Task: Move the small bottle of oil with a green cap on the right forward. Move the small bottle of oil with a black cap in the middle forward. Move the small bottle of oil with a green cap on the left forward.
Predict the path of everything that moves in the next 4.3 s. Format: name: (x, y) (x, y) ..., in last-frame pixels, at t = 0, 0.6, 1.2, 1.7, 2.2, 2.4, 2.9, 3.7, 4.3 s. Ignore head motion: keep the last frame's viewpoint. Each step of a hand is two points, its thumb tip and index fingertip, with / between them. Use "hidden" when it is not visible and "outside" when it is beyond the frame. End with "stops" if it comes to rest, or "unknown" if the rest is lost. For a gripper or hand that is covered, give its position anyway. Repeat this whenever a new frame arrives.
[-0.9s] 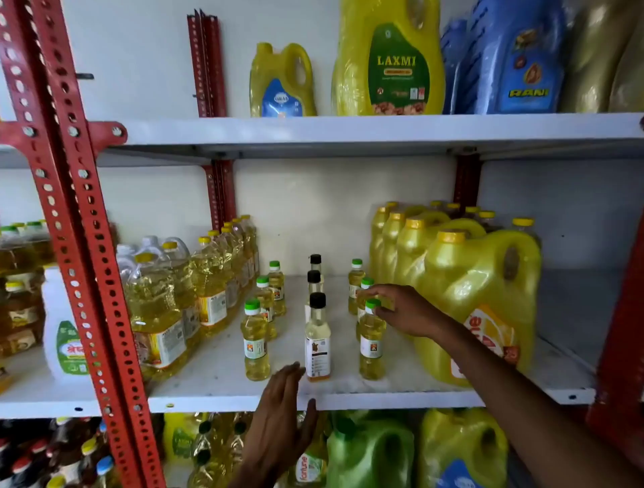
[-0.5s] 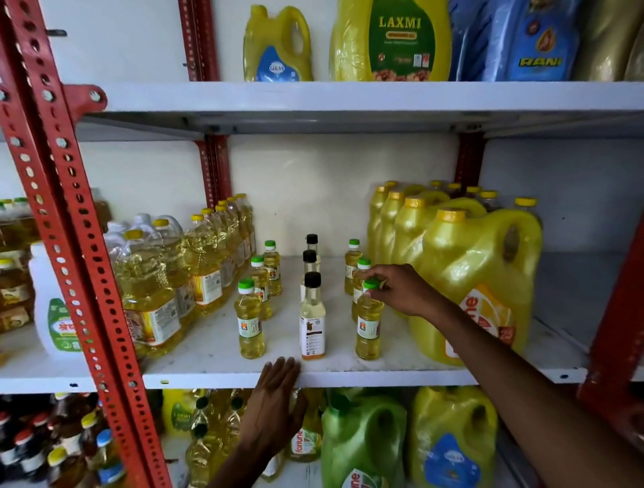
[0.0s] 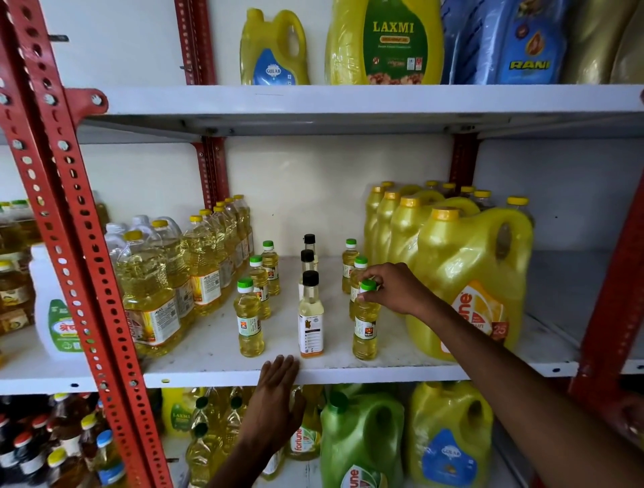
small oil bottle with black cap: (311, 318) (311, 318) (311, 318) (309, 317) (305, 320) (304, 320) (305, 325) (304, 327) (300, 330)
left hand: (303, 394)/(297, 359) (301, 397)/(297, 359) (288, 391)/(283, 357) (276, 388)/(273, 351) (272, 390)/(272, 354) (271, 392)/(272, 354) (270, 393)/(271, 355) (254, 392)/(251, 357) (204, 394)/(203, 359)
right hand: (361, 301)/(360, 281) (360, 303)/(363, 284) (356, 309)/(364, 280) (310, 287)/(298, 277) (289, 295)/(297, 276) (295, 298)/(297, 281) (295, 301)/(297, 284) (287, 303)/(292, 274) (239, 290)/(236, 283)

